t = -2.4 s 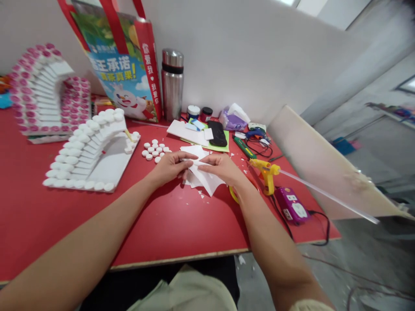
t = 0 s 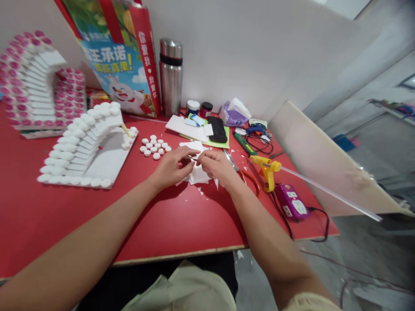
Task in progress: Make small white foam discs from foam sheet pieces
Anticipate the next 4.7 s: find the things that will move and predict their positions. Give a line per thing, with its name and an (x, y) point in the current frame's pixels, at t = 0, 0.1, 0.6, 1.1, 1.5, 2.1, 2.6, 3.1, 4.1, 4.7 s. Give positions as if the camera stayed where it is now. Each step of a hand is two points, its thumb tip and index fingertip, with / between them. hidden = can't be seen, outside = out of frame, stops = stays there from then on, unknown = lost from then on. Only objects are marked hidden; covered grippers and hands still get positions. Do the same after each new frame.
thin white foam sheet piece: (201, 162) (198, 161) (197, 164) (196, 161) (197, 162) (195, 160) (196, 164) (194, 164) (203, 174) (202, 170)
left hand: (196, 162)/(201, 156) (194, 159)/(198, 157) (193, 164)/(187, 171) (191, 156)/(191, 166) (195, 159)/(190, 166) (192, 153)/(192, 167) (192, 158)/(191, 165) (193, 159)/(192, 167) (194, 157)/(198, 158) (194, 152)/(195, 153)
right hand: (198, 159)/(201, 165) (199, 159)/(200, 165) (195, 165)/(201, 170) (195, 161)/(199, 168) (196, 160)/(197, 164) (199, 160)/(199, 167) (195, 160)/(193, 161) (195, 159)/(198, 167) (192, 157)/(195, 161) (193, 151)/(196, 155)

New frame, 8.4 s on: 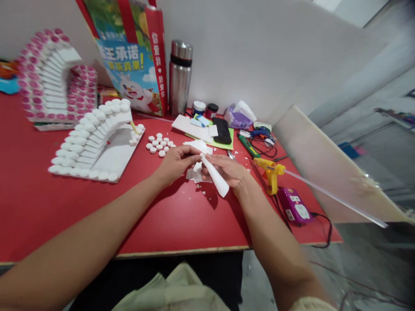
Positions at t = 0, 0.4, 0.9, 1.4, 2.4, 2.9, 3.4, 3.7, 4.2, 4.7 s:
thin white foam sheet piece: (215, 175) (213, 170) (205, 171) (213, 171) (216, 172) (207, 160) (205, 164) (206, 164) (205, 159) (202, 157)

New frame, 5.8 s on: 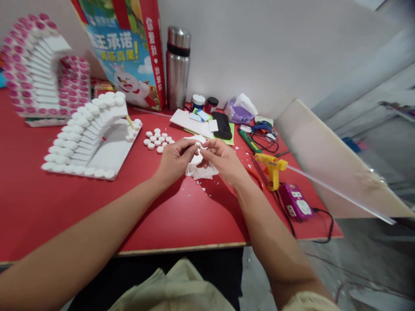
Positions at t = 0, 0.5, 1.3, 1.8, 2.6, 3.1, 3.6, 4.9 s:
right hand: (199, 149)/(204, 147) (200, 146)/(204, 152) (203, 151)/(206, 154) (202, 148)/(206, 152) (205, 145)/(207, 145) (201, 151)/(203, 151) (197, 157)/(203, 154) (201, 149)/(206, 148)

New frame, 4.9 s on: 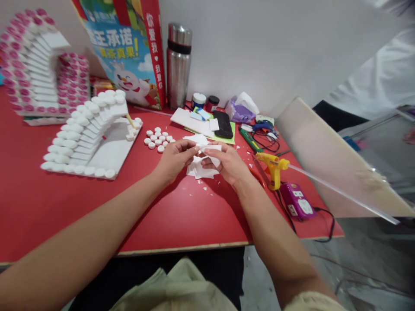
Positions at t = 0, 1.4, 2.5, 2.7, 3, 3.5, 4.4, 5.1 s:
thin white foam sheet piece: (209, 150) (205, 149) (210, 161) (206, 153) (203, 151) (205, 151) (209, 153) (215, 158)
right hand: (203, 148)/(207, 147) (203, 147)/(205, 146) (203, 147)/(203, 151) (202, 148)/(205, 151) (200, 149)/(208, 149) (203, 148)/(208, 151) (204, 152)/(210, 155) (211, 137)/(203, 151)

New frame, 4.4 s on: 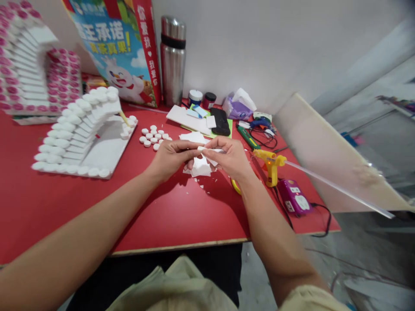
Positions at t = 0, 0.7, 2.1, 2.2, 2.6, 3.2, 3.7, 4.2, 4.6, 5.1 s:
thin white foam sheet piece: (204, 150) (211, 155) (199, 147) (199, 148) (198, 150) (203, 146) (200, 142) (202, 142) (199, 149) (197, 149)
left hand: (203, 152)/(204, 150) (200, 147)/(204, 147) (202, 149)/(199, 147) (203, 150)/(198, 149) (201, 153)/(197, 151) (202, 146)/(205, 145) (200, 144)/(206, 143) (200, 147)/(209, 143) (202, 151)/(204, 147) (202, 152)/(198, 148)
right hand: (200, 149)/(206, 152) (206, 135)/(199, 148) (202, 150)/(203, 155) (201, 151)/(202, 155) (197, 151)/(200, 156) (198, 147)/(202, 150) (197, 142)/(201, 150) (199, 144)/(201, 153) (199, 150)/(200, 155) (199, 150)/(202, 157)

